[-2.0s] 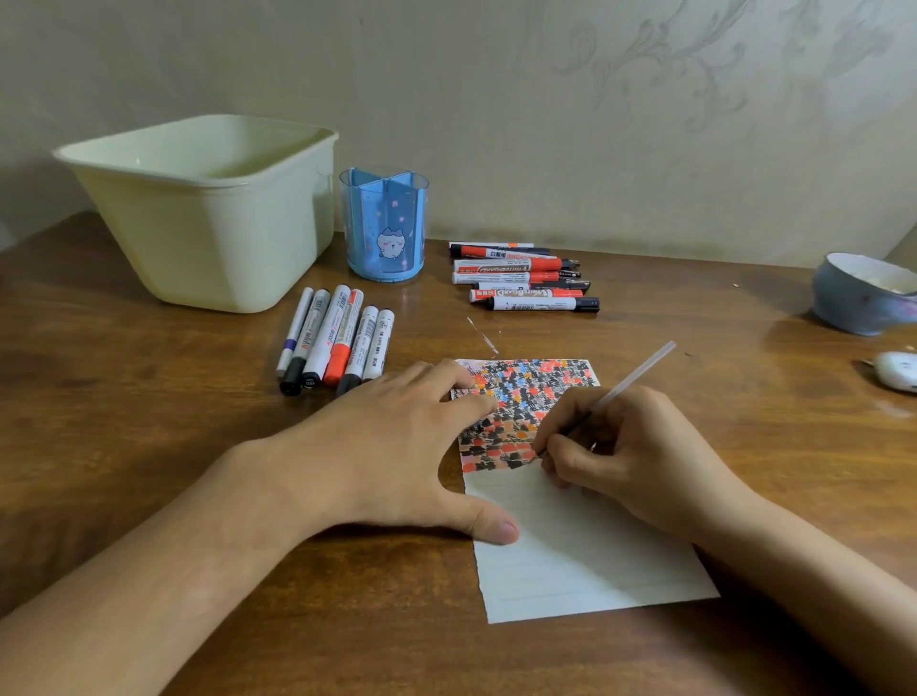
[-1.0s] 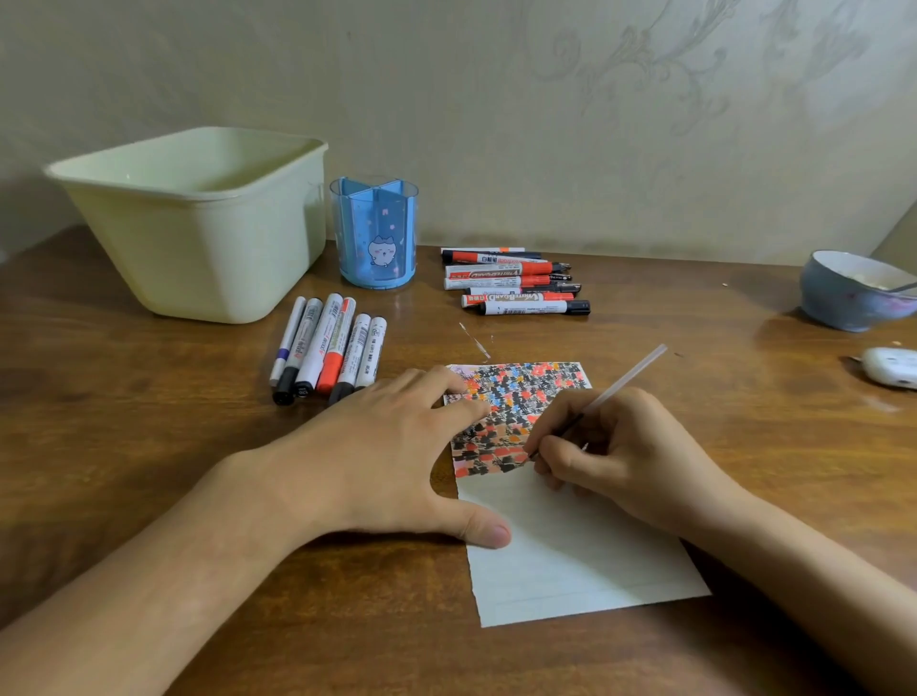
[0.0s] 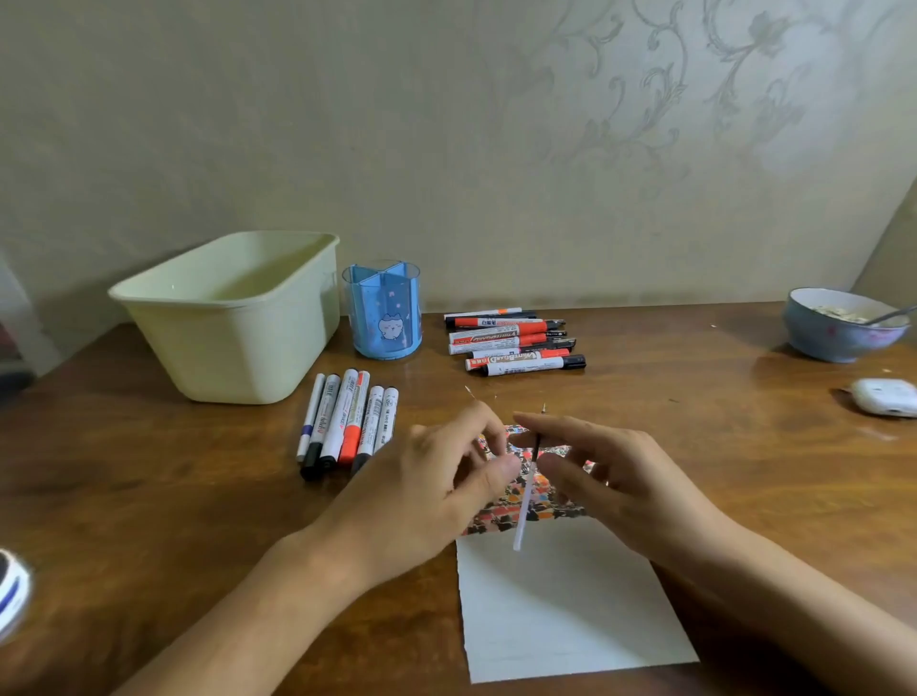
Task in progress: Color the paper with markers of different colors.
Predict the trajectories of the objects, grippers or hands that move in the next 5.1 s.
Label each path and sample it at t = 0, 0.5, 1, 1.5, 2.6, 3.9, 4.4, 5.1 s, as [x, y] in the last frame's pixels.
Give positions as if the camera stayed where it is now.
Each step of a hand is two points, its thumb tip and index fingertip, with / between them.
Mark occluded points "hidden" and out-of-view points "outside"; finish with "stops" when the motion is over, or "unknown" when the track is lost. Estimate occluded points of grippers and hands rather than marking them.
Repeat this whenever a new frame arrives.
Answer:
thin translucent pen: [529, 484] [512, 424] hidden hidden hidden hidden hidden hidden
white whiteboard marker with black cap: [534, 364] [534, 364] [534, 364] [534, 364] [540, 373] [584, 450] [583, 455] [612, 436]
left hand: [527, 454]/[514, 450] [500, 463]/[518, 454] [355, 399]/[361, 406] [371, 407]/[377, 414] [499, 501]/[497, 448] [516, 480]/[523, 465] [519, 476]/[515, 483] [480, 467]/[486, 461]
right hand: [541, 461]/[511, 413] [537, 461]/[509, 386] [561, 452]/[529, 401] [569, 444]/[537, 407] [565, 375]/[556, 358] [534, 442]/[532, 452] [532, 446]/[522, 466] [564, 446]/[551, 445]

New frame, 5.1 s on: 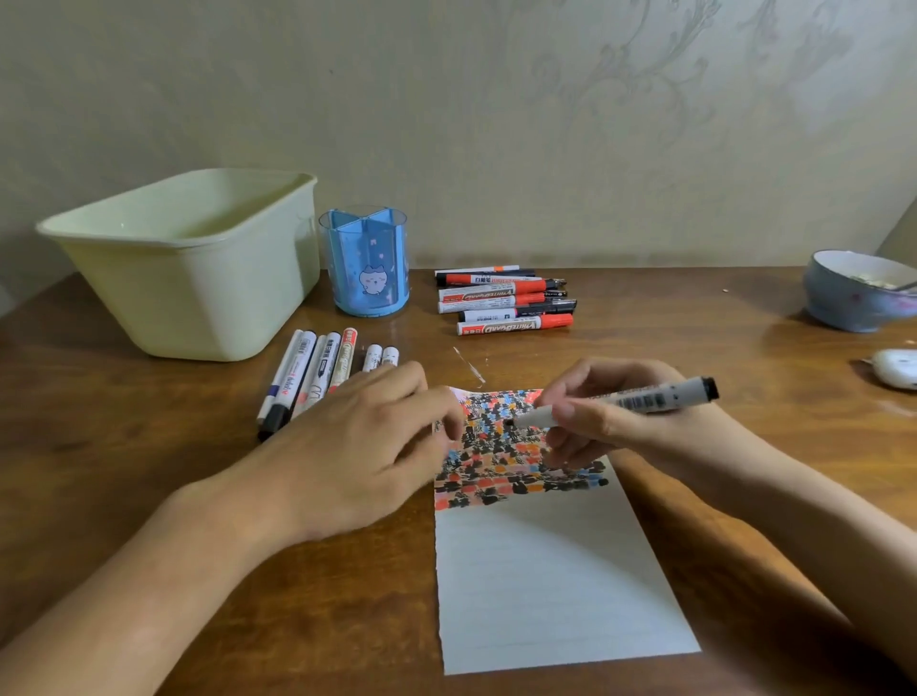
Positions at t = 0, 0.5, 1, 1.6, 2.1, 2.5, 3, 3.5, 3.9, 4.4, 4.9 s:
white whiteboard marker with black cap: [616, 405] [591, 430] [583, 412] [579, 415] [577, 416] [574, 417] [578, 417] [582, 412] [577, 418] [592, 409] [587, 397]
left hand: [463, 436]/[470, 429] [487, 558]/[483, 421] [492, 554]/[491, 413] [491, 554]/[490, 415] [489, 556]/[489, 417] [490, 557]/[488, 418] [490, 554]/[489, 418] [490, 554]/[487, 418] [490, 556]/[488, 419] [490, 560]/[490, 416] [444, 407]/[485, 371]
right hand: [560, 415]/[545, 413] [534, 457]/[525, 438] [524, 451]/[530, 451] [522, 460]/[529, 455] [517, 453]/[523, 453] [518, 460]/[525, 456] [520, 460]/[526, 459] [523, 456]/[534, 458] [517, 456]/[526, 458] [525, 457]/[540, 457] [546, 411]/[539, 404]

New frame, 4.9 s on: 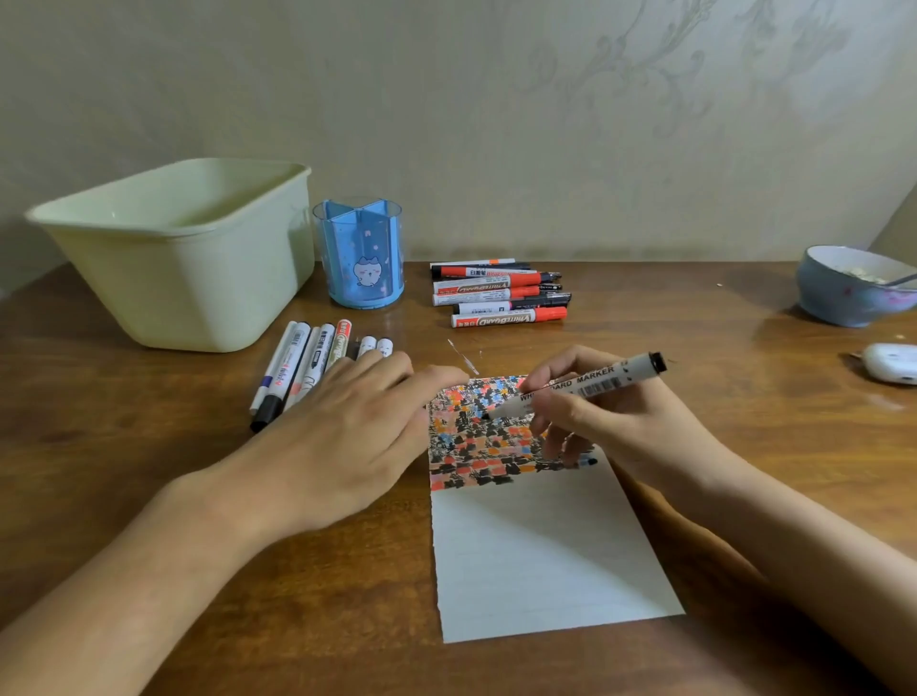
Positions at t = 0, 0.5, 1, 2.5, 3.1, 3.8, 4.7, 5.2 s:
white whiteboard marker with black cap: [577, 387] [551, 374] [522, 391] [482, 416] [312, 349] [314, 357] stops
red whiteboard marker: [509, 317] [509, 317] [509, 317] [509, 317] [509, 317] [509, 317] [508, 322] [539, 313]
left hand: [436, 397]/[477, 362] [442, 408]/[445, 378] [450, 416]/[451, 384] [477, 454]/[530, 374] [319, 355]/[338, 344] [457, 420]/[459, 362] [467, 521]/[459, 395] [466, 530]/[463, 399]
right hand: [537, 401]/[531, 395] [557, 362]/[542, 367] [548, 387]/[532, 379] [529, 399]/[523, 346] [555, 378]/[534, 366] [567, 365]/[554, 345] [538, 322]/[522, 300] [551, 330]/[546, 319]

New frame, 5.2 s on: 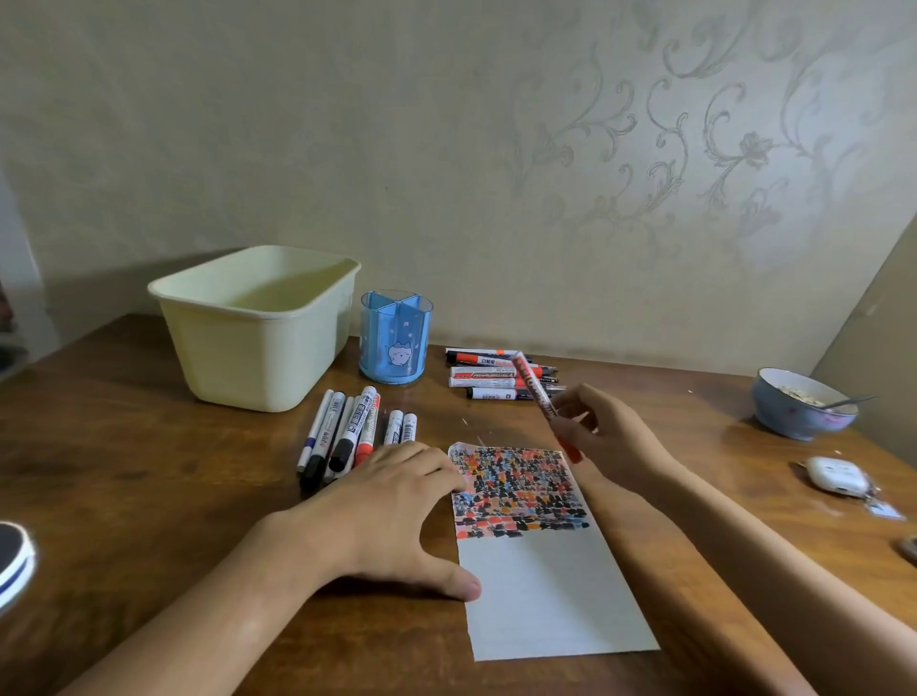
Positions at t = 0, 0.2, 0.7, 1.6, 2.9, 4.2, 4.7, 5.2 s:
red whiteboard marker: [546, 406] [567, 441] [564, 476] [577, 493] [610, 467] [580, 476] stops
left hand: [488, 587]/[483, 474] [491, 593]/[485, 475] [519, 532]/[513, 470] [505, 512]/[498, 525] [470, 455]/[479, 468] [504, 588]/[492, 480] stops
right hand: [555, 421]/[550, 411] [551, 452]/[549, 447] [537, 483]/[519, 480] [549, 479]/[530, 501] [571, 459]/[554, 468] [534, 508]/[537, 504] stops

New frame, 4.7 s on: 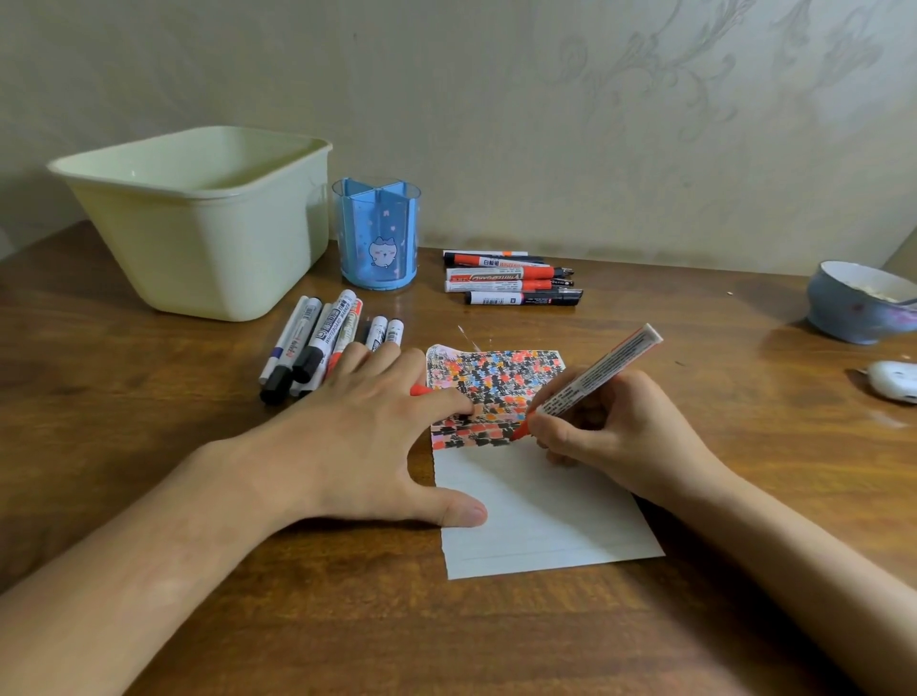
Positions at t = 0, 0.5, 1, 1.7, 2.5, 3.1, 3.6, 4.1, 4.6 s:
red whiteboard marker: [587, 382] [594, 378] [592, 377] [593, 382] [592, 365] [540, 377] [520, 385] [487, 340] [362, 203]
left hand: [494, 509]/[487, 391] [492, 512]/[482, 390] [491, 509]/[482, 392] [491, 510]/[482, 392] [441, 366]/[476, 300] [472, 392]/[487, 361] [466, 385]/[474, 367] [426, 338]/[437, 321] [317, 270]/[307, 222]
right hand: [531, 422]/[535, 416] [535, 422]/[538, 420] [531, 424]/[536, 421] [530, 424]/[532, 418] [580, 353]/[559, 361] [555, 386]/[544, 371] [539, 398]/[523, 376] [537, 346]/[531, 316] [445, 200]/[435, 201]

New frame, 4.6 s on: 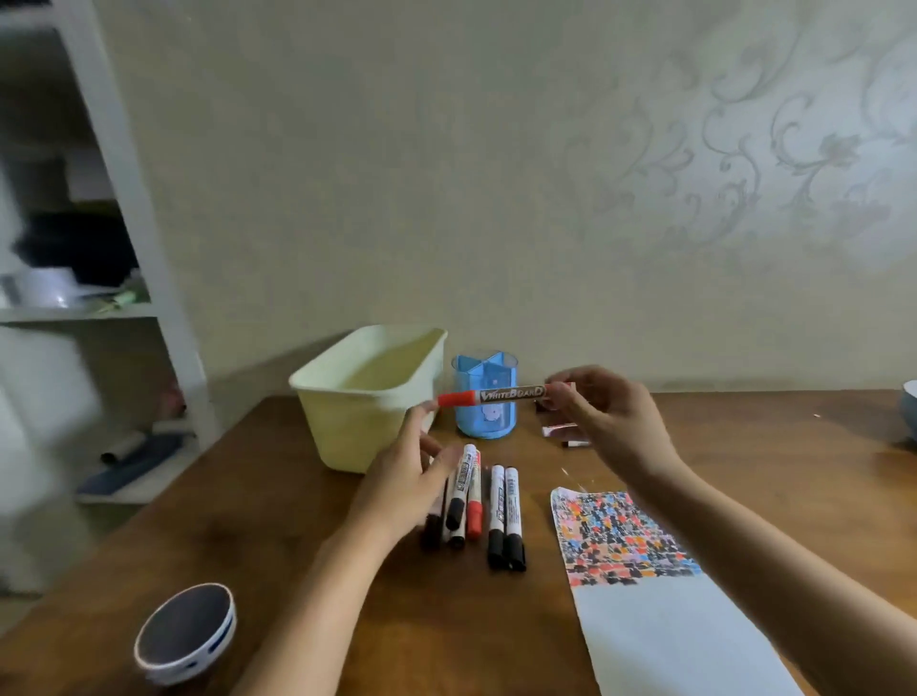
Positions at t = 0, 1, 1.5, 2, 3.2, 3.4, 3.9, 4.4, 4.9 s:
white marker with black grip: [577, 443] [577, 443] [577, 443] [577, 443] [700, 510] [705, 521] [689, 541] [693, 550] [731, 509]
left hand: [462, 440]/[451, 404] [481, 477]/[476, 461] [552, 522]/[539, 475] [597, 609]/[578, 513] [612, 634]/[591, 526] [616, 615]/[593, 519] [639, 578]/[618, 567] [636, 580]/[611, 589] [564, 515]/[577, 527]
right hand: [554, 388]/[546, 390] [454, 334]/[443, 329] [645, 437]/[635, 418] [650, 448]/[632, 419] [662, 519]/[663, 529] [665, 519]/[653, 528] [651, 524]/[630, 551] [649, 539]/[642, 566] [690, 516]/[672, 517]

